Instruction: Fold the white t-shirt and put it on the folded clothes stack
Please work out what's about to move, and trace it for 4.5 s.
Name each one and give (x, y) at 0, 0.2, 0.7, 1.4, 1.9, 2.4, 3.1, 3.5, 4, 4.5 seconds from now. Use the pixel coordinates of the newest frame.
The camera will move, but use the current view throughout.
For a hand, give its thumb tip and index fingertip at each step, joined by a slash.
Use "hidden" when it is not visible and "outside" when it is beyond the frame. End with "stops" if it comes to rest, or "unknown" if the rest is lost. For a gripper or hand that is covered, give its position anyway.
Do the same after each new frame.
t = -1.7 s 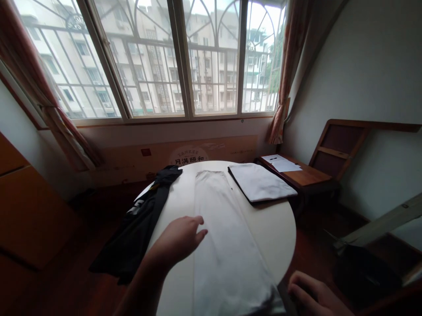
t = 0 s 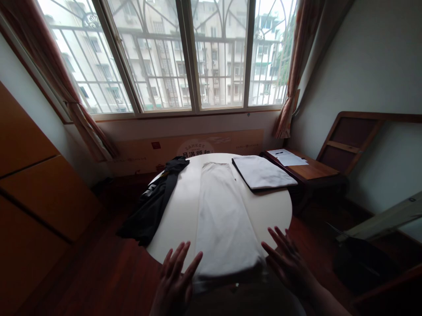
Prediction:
white t-shirt: (224, 221) (224, 221) (224, 238) (223, 225) (221, 220) (220, 217) stops
left hand: (180, 274)/(202, 254) (182, 271)/(205, 253) outside/(196, 300) (193, 200)/(201, 203) (206, 181)/(204, 189) (200, 183)/(199, 186) (214, 198)/(213, 189) (214, 192)/(211, 186) (210, 193)/(209, 180) (195, 240)/(195, 222)
right hand: (273, 255)/(260, 245) (263, 255)/(249, 252) (279, 298)/(265, 293) (249, 200)/(245, 203) (231, 184)/(231, 183) (232, 180)/(231, 174) (222, 196)/(223, 187) (222, 185)/(225, 177) (240, 247)/(231, 226) (255, 247)/(250, 225)

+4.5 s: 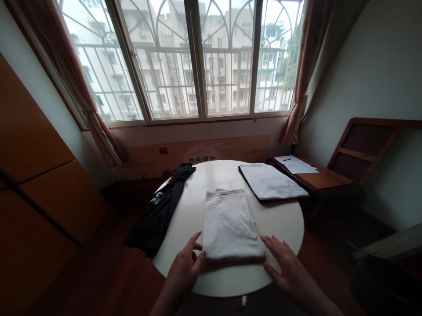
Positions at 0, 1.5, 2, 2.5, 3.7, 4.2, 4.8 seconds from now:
white t-shirt: (231, 226) (227, 217) (228, 216) (227, 213) (292, 184) (269, 148) (268, 172)
left hand: (203, 254)/(203, 234) (208, 251)/(216, 252) unknown
right hand: (266, 265)/(260, 240) (265, 253)/(257, 252) (259, 253)/(254, 240) (259, 247)/(254, 238) unknown

